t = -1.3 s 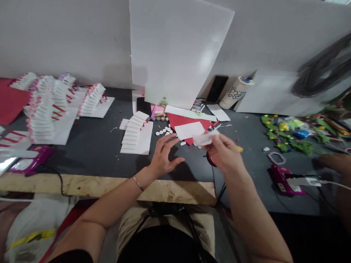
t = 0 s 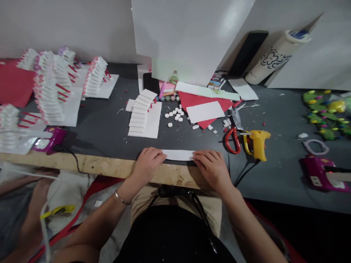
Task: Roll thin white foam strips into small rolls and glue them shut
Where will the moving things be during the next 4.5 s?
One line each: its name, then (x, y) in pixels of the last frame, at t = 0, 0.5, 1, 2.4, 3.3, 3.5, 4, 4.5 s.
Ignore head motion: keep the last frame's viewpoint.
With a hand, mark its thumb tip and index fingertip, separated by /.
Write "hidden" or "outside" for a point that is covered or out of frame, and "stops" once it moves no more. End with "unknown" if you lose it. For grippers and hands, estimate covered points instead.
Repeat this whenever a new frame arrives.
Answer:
left hand: (164, 159)/(166, 158) (161, 155)/(161, 157) (161, 153)/(157, 156) (160, 153)/(158, 153) (162, 153)/(163, 156) (162, 153)/(164, 157) (159, 154)/(162, 157) (160, 154)/(160, 158)
right hand: (195, 159)/(191, 159) (198, 157)/(197, 159) (198, 153)/(198, 157) (196, 156)/(197, 153) (194, 158)/(191, 157) (190, 161)/(187, 156) (185, 163)/(189, 168) (190, 158)/(190, 162)

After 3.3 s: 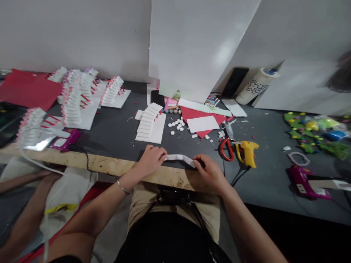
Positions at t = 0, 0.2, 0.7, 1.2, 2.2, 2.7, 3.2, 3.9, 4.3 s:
right hand: (194, 161)/(191, 161) (190, 164)/(188, 160) (186, 165)/(189, 171) (190, 162)/(191, 166) (194, 160)/(191, 162) (199, 170)/(191, 163) (199, 167)/(191, 164) (194, 160)/(195, 161) (195, 160)/(194, 163)

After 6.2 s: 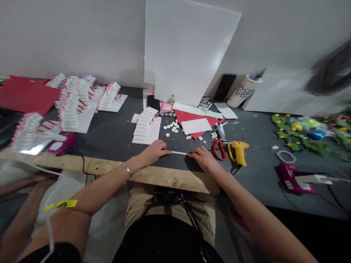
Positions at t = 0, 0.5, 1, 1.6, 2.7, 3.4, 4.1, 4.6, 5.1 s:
left hand: (165, 151)/(170, 153) (164, 154)/(164, 155) (166, 151)/(165, 152) (163, 150)/(165, 152) (182, 151)/(182, 144) (176, 157)/(174, 160) (168, 155)/(167, 155) (167, 152)/(166, 154) (165, 151)/(171, 153)

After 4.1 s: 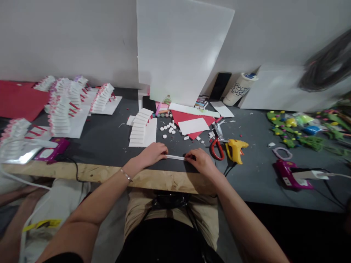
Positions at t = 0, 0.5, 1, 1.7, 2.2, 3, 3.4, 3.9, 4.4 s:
thin white foam strip: (175, 157) (175, 157) (173, 156) (174, 157) (177, 157) (178, 158) (181, 152) (182, 142) (183, 140)
left hand: (167, 157)/(165, 157) (165, 154)/(164, 156) (163, 154)/(169, 155) (162, 155)/(165, 159) (163, 157)/(164, 159) (163, 155)/(164, 156) (166, 151)/(167, 154) (176, 153)/(173, 154) (175, 151)/(174, 150)
right hand: (186, 158)/(186, 159) (187, 157)/(186, 159) (187, 157)/(182, 157) (191, 162)/(183, 159) (194, 165)/(187, 162) (193, 160)/(193, 163) (196, 153)/(194, 154) (191, 129)/(193, 133) unknown

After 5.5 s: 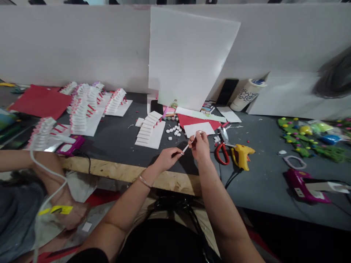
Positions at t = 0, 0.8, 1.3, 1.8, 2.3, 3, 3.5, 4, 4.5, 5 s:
thin white foam strip: (186, 147) (182, 146) (173, 142) (175, 141) (175, 140) (175, 140) (174, 141) (174, 141) (173, 139) (173, 138)
left hand: (180, 155)/(183, 156) (176, 150)/(176, 147) (168, 146)/(171, 142) (170, 144)/(171, 143) (172, 143)/(172, 143) (172, 143)/(173, 144) (172, 143)/(173, 143) (172, 142)/(173, 142) (171, 141)/(171, 141) (170, 140)/(170, 139)
right hand: (196, 129)/(197, 134) (194, 130)/(195, 135) (173, 147)/(173, 148) (173, 144)/(174, 147) (174, 143)/(175, 146) (175, 143)/(175, 145) (175, 143)/(174, 144) (176, 143)/(175, 144) (175, 141)/(174, 142) (173, 141)/(172, 144)

